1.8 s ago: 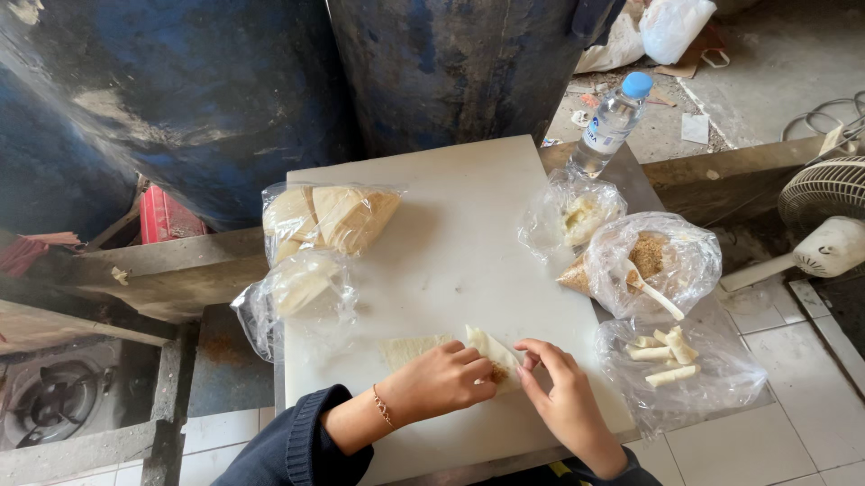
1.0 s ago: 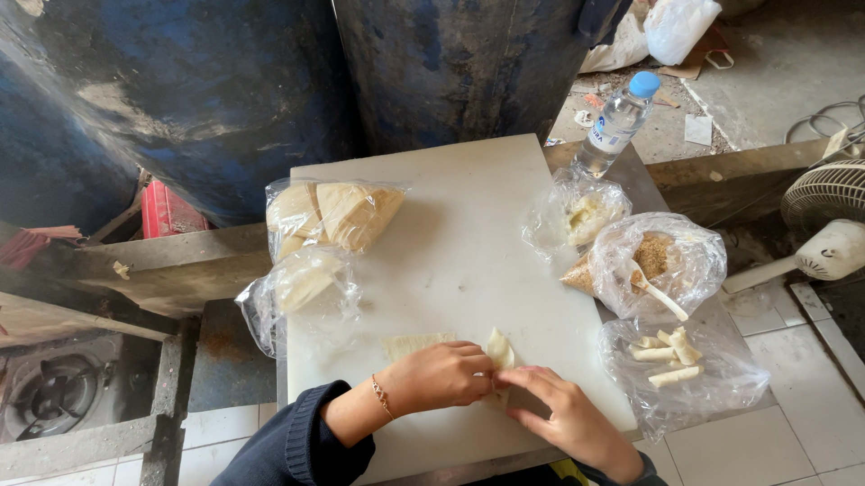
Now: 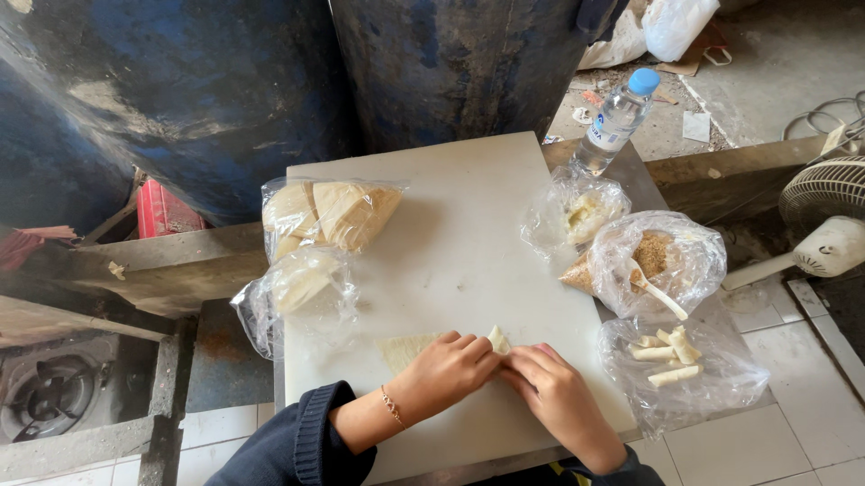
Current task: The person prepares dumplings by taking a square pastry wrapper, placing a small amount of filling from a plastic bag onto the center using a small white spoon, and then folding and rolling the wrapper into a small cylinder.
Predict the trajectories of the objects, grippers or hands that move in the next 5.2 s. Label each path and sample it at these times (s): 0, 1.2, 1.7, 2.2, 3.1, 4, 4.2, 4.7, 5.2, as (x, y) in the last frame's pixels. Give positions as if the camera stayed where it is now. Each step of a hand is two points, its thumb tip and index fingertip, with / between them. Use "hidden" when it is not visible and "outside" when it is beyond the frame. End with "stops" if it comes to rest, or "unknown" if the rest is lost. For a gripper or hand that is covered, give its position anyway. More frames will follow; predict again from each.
pastry wrapper: (497, 346) (495, 339) (494, 336) (495, 336) (505, 327) (685, 348) hidden hidden hidden
pastry wrapper: (403, 351) (403, 351) (403, 351) (403, 351) (403, 351) (472, 353) (493, 364) stops
left hand: (484, 370)/(484, 365) (473, 361)/(480, 355) (476, 354)/(476, 350) (470, 351)/(473, 347) (497, 338)/(501, 320) (459, 345)/(482, 335) (475, 356)/(482, 334) (467, 376)/(466, 353) (470, 366)/(472, 349)
right hand: (511, 377)/(506, 360) (516, 368)/(503, 347) (511, 362)/(501, 343) (510, 357)/(503, 340) (514, 345)/(511, 314) (699, 370)/(705, 337) (685, 354)/(695, 323) (659, 303)/(666, 285) (599, 231)/(577, 223)

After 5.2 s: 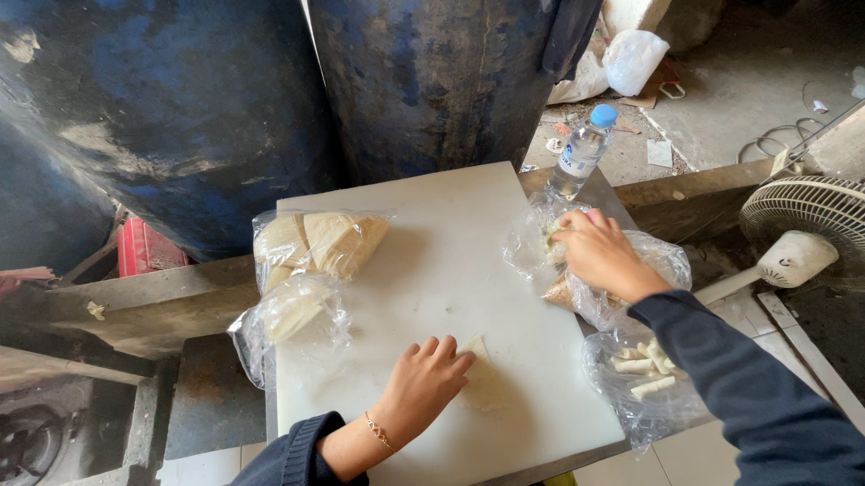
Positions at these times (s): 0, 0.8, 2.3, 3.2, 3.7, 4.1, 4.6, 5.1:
left hand: (460, 382)/(461, 364) (463, 381)/(463, 355) (465, 381)/(465, 349) (456, 383)/(444, 365) (456, 383)/(445, 363) (455, 383)/(443, 365) (455, 383)/(442, 372) (456, 395)/(447, 374)
right hand: (575, 248)/(554, 241) (560, 259)/(554, 261) (553, 278)/(531, 272) (519, 338)/(487, 318) (515, 350)/(484, 329) (539, 333)/(529, 329) (634, 320)/(648, 309) (647, 300)/(644, 287)

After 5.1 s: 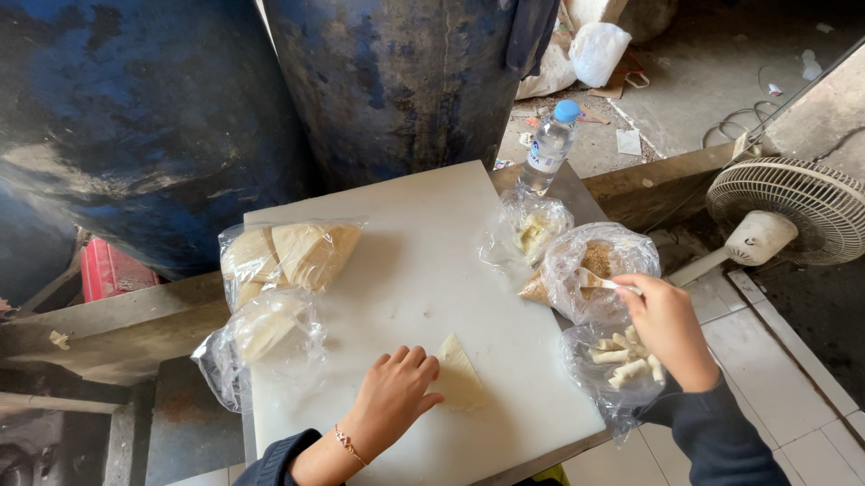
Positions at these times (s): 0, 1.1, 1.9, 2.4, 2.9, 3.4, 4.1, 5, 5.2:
small white plastic spoon: (604, 283) (499, 378) (488, 374) (501, 366) (604, 291) stops
left hand: (439, 399)/(428, 379) (423, 387)/(421, 387) (420, 401)/(411, 379) (416, 389)/(411, 386) (444, 397)/(445, 377) (434, 402)/(459, 386) (434, 407)/(451, 391) (440, 387)/(441, 381) (439, 381)/(436, 377)
right hand: (620, 291)/(616, 278) (540, 380)/(525, 372) (533, 386)/(518, 373) (546, 368)/(533, 360) (627, 301)/(626, 287) (514, 395)/(515, 386) (472, 409)/(464, 374) (471, 389)/(464, 374) (470, 378)/(464, 369)

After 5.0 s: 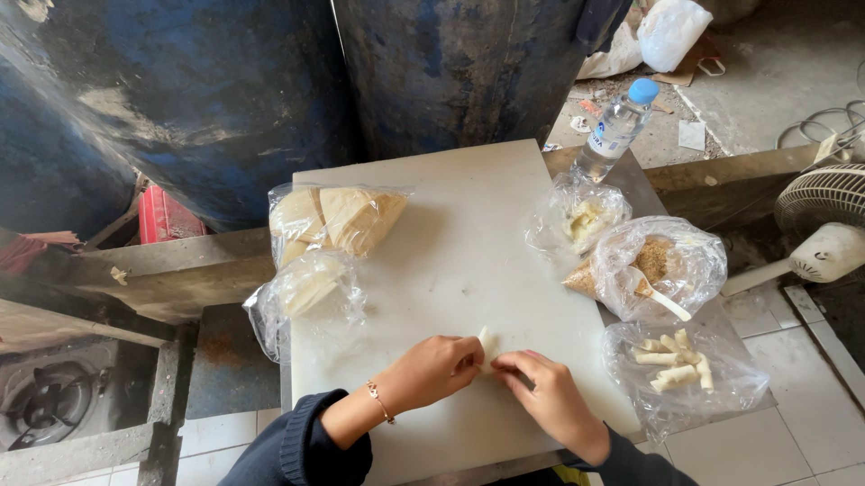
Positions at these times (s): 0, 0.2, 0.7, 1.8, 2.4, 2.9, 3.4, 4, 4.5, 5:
pastry wrapper: (485, 351) (485, 350) (484, 344) (488, 350) (488, 347) (489, 345) (488, 345) (485, 343) (497, 331) (507, 335)
left hand: (474, 370)/(475, 364) (473, 363)/(471, 358) (477, 386)/(472, 369) (461, 379)/(469, 375) (460, 372)/(463, 369) (459, 371)/(470, 362) (458, 369)/(469, 358) (459, 365)/(474, 349) (483, 352)/(485, 309) (491, 349)/(494, 341)
right hand: (504, 375)/(499, 360) (504, 364)/(499, 355) (501, 380)/(495, 361) (501, 378)/(496, 358) (505, 369)/(496, 354) (505, 369)/(493, 350) (503, 368)/(491, 347) (502, 358)/(491, 336) (523, 337)/(519, 311) (538, 364)/(497, 337)

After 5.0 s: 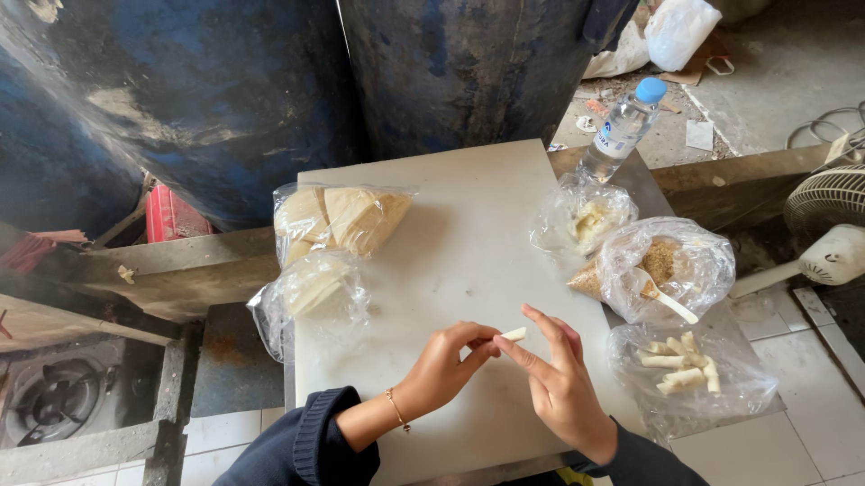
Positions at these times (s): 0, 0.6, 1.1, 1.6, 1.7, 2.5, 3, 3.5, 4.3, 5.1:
pastry wrapper: (510, 336) (518, 356) (695, 358) (689, 345) hidden hidden hidden hidden hidden hidden
small stack of pastry wrappers: (316, 285) (316, 285) (316, 285) (316, 285) (316, 285) (317, 281) (321, 292) (426, 387) (481, 325) (479, 330)
left hand: (493, 350)/(497, 341) (501, 362)/(516, 370) (495, 360)/(503, 357) (399, 369)/(374, 373) (330, 352)/(307, 371) (334, 271)/(335, 261) (304, 276)/(304, 264) (411, 348)/(423, 334) (470, 353)/(471, 341) (455, 349)/(456, 344)
right hand: (540, 365)/(499, 338) (550, 360)/(548, 336) (694, 368)/(697, 350) (707, 364)/(703, 351) (680, 365)/(676, 349) (593, 360)/(591, 349) (593, 357)/(589, 345) (593, 365)/(590, 352) (566, 389)/(559, 374) (543, 393)/(532, 379)

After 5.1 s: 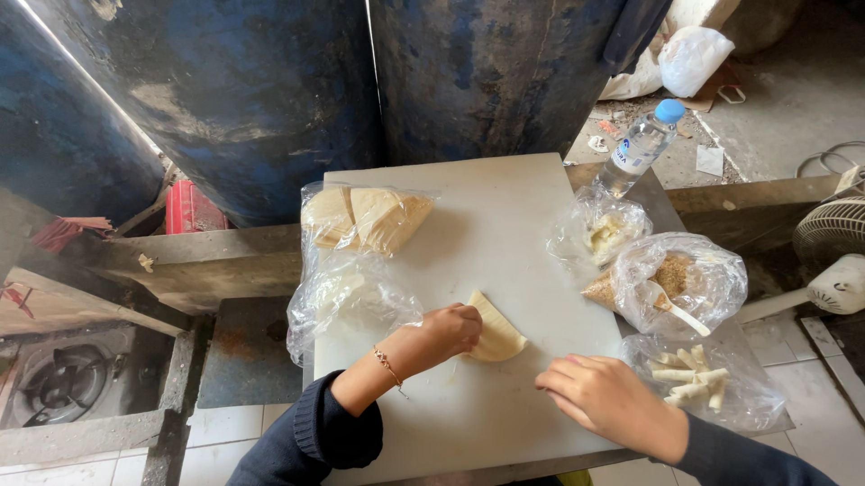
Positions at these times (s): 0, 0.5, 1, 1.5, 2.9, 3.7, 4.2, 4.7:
small stack of pastry wrappers: (493, 333) (485, 344) (481, 342) (495, 331) (484, 348) stops
pastry wrapper: hidden (494, 319) (516, 306) (496, 239) stops
pastry wrapper: hidden hidden hidden hidden (499, 317) (502, 299) (502, 316) (506, 348)
left hand: (469, 351)/(471, 346) (490, 319)/(488, 316) (485, 301)/(478, 291) (478, 363)/(487, 341) (477, 316)/(471, 312) (466, 328)/(478, 313) (490, 319)/(493, 305) (487, 323)/(497, 308)
right hand: (556, 399)/(545, 385) (508, 346)/(513, 331) (536, 308)/(527, 306) (534, 325)/(521, 317) (494, 308)/(489, 293) (533, 276)/(526, 283) (551, 298)/(539, 305) (516, 328)/(502, 301)

